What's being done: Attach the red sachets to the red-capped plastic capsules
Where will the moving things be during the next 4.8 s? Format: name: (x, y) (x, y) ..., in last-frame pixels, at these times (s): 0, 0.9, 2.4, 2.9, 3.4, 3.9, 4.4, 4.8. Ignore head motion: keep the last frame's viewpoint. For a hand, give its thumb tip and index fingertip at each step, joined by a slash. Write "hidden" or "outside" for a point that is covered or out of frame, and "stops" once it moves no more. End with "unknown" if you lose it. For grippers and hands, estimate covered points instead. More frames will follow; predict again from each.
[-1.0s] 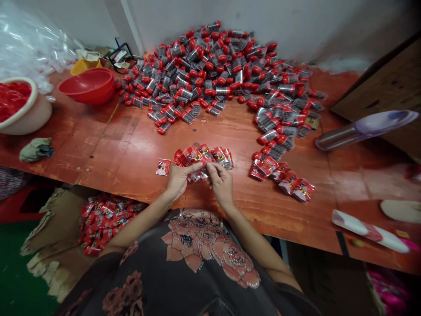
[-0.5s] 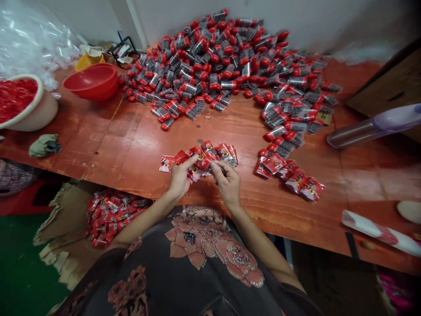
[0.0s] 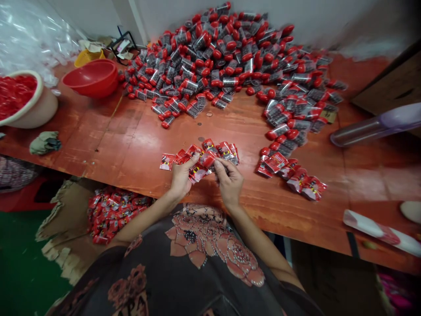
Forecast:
bunch of red sachets: (191, 163) (191, 159) (195, 163) (200, 153) (194, 150) (191, 156) stops
red-capped plastic capsule: (212, 162) (211, 166) (223, 160) hidden hidden hidden hidden hidden
red-capped plastic capsule: hidden hidden hidden hidden (307, 134) (281, 135) (217, 156) (212, 160)
left hand: (199, 153)/(196, 152) (207, 162)/(202, 158) (204, 160)/(200, 153) (214, 152)/(207, 148) (202, 147)/(198, 143) (199, 148)/(198, 144) (199, 147)/(199, 147) (199, 148)/(195, 147)
right hand: (217, 163)/(214, 158) (210, 169)/(209, 158) (221, 159)/(223, 156) (215, 155)/(214, 144) (299, 138)/(297, 133) (269, 135)/(272, 128) (218, 163)/(220, 151) (212, 166)/(214, 153)

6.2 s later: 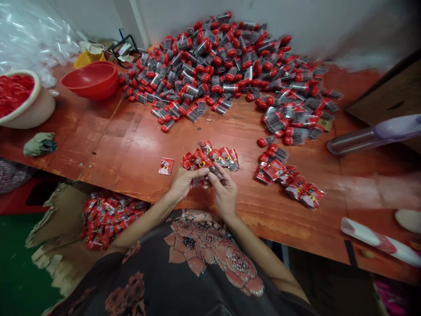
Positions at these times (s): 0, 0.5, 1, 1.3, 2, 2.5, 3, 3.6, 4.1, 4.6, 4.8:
bunch of red sachets: (194, 162) (191, 165) (192, 165) (191, 163) (195, 166) (185, 161) (192, 165) (198, 168) (191, 166) (199, 165) (205, 161)
red-capped plastic capsule: (212, 169) (208, 173) (210, 175) (211, 173) (210, 174) (209, 175) (212, 173) (213, 174) (222, 162) hidden hidden
left hand: (209, 168)/(205, 164) (204, 167)/(197, 163) (205, 169)/(199, 162) (203, 167)/(197, 155) (213, 172)/(206, 170) (198, 164)/(191, 153) (206, 172)/(198, 163) (212, 177)/(207, 167) (198, 160)/(193, 156) (214, 164)/(209, 158) (216, 161)/(212, 156)
right hand: (211, 174)/(214, 159) (207, 181)/(206, 162) (209, 181)/(208, 162) (209, 181)/(210, 161) (210, 182)/(216, 165) (213, 182)/(213, 167) (211, 182)/(216, 163) (212, 181)/(213, 164) (222, 165)/(222, 160) (212, 168)/(213, 155) (226, 160)/(220, 148)

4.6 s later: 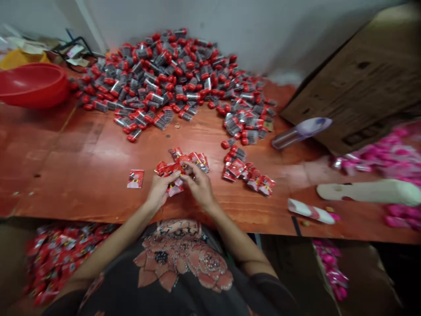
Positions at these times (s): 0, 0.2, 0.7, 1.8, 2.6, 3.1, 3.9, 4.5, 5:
bunch of red sachets: (169, 175) (176, 170) (163, 172) (162, 172) (161, 173) (162, 170) (157, 173) (154, 175) (153, 174)
red-capped plastic capsule: (228, 143) (228, 143) (217, 137) (185, 174) (183, 176) (183, 176) (180, 180) stops
left hand: (183, 172)/(179, 167) (186, 168)/(182, 163) (173, 159)/(167, 162) (171, 162)/(166, 164) (173, 168)/(167, 167) (177, 179)/(169, 163) (174, 172)/(167, 175) (168, 171)/(164, 175) (167, 170)/(163, 174)
right hand: (183, 175)/(182, 163) (196, 166)/(189, 155) (212, 143)/(211, 138) (181, 176)/(180, 165) (185, 176)/(187, 167) (183, 178)/(185, 171) (182, 184)/(183, 171) stops

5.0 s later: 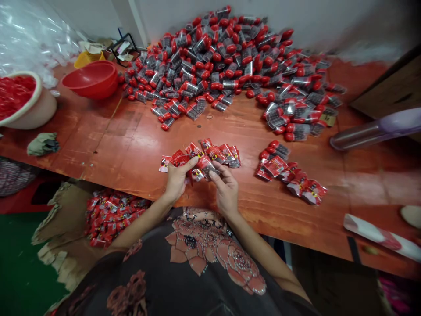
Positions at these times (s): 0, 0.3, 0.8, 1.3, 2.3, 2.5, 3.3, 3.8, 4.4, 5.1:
red-capped plastic capsule: (208, 166) (209, 166) (208, 167) (205, 168) (206, 173) (207, 174) (206, 172) (209, 171) (206, 176) (207, 171)
left hand: (198, 157)/(194, 160) (198, 158)/(192, 161) (199, 161)/(194, 161) (197, 164)/(191, 164) (200, 168)/(192, 170) (201, 169)/(195, 169) (204, 169)/(198, 167) (202, 169)/(196, 172) (200, 168)/(195, 168) (197, 164)/(196, 171)
right hand: (212, 173)/(214, 160) (213, 173)/(214, 161) (214, 174)/(214, 161) (210, 172)/(209, 161) (204, 179)/(204, 168) (205, 177)/(205, 168) (206, 175)/(204, 170) (206, 176)/(208, 169) (204, 181)/(205, 169) (209, 175)/(210, 166)

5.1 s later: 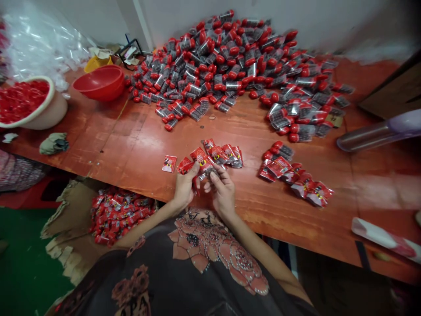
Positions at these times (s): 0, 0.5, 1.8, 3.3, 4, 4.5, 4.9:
bunch of red sachets: (190, 163) (186, 163) (188, 166) (193, 175) (191, 173) (193, 170) (196, 176)
red-capped plastic capsule: (209, 170) (207, 168) (204, 176) (210, 179) (210, 176) hidden hidden
batch of capsules with red sachets attached: (224, 154) (224, 154) (224, 154) (224, 154) (224, 154) (215, 155) (205, 166)
left hand: (199, 162)/(198, 170) (198, 162)/(193, 169) (202, 170)/(196, 172) (206, 181)/(202, 178) (203, 178)/(201, 168) (201, 178)/(188, 155) (202, 187)/(198, 160)
right hand: (210, 174)/(212, 165) (211, 174)/(210, 165) (202, 183)/(206, 166) (208, 187)/(212, 174) (205, 185)/(211, 181) (211, 168)/(217, 143) (203, 175)/(203, 157)

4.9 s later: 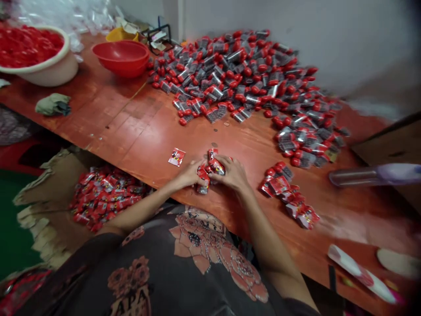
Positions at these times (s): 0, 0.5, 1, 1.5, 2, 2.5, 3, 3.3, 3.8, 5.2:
bunch of red sachets: (201, 175) (164, 196) (96, 205) (107, 201) (119, 185) (175, 142) (180, 96) (183, 78) (205, 97) (148, 165)
batch of capsules with red sachets attached: (213, 167) (174, 189) (98, 195) hidden hidden hidden hidden hidden hidden hidden
single red sachet: (176, 157) (176, 157) (176, 157) (176, 157) (176, 157) (176, 157) (176, 157) (176, 157) hidden (167, 155)
capsule with red sachet attached: hidden hidden (176, 192) (183, 192) (128, 189) hidden hidden hidden hidden hidden
bunch of red-capped plastic capsules: (207, 94) (207, 94) (207, 94) (207, 94) (207, 94) (207, 94) (203, 99) (207, 109) (214, 141) (217, 145)
left hand: (206, 186)/(206, 160) (173, 205)/(172, 184) (105, 205)/(97, 196) (108, 193)/(111, 194) (130, 178)/(124, 167) (182, 137)/(180, 136) unknown
right hand: (209, 175)/(213, 158) (175, 198)/(177, 178) (111, 190)/(107, 177) (192, 195)/(190, 185) (140, 193)/(139, 171) (212, 146)/(215, 135) (248, 65)/(255, 58) (237, 77)/(243, 68) (242, 107)/(246, 100) (158, 178)/(161, 160)

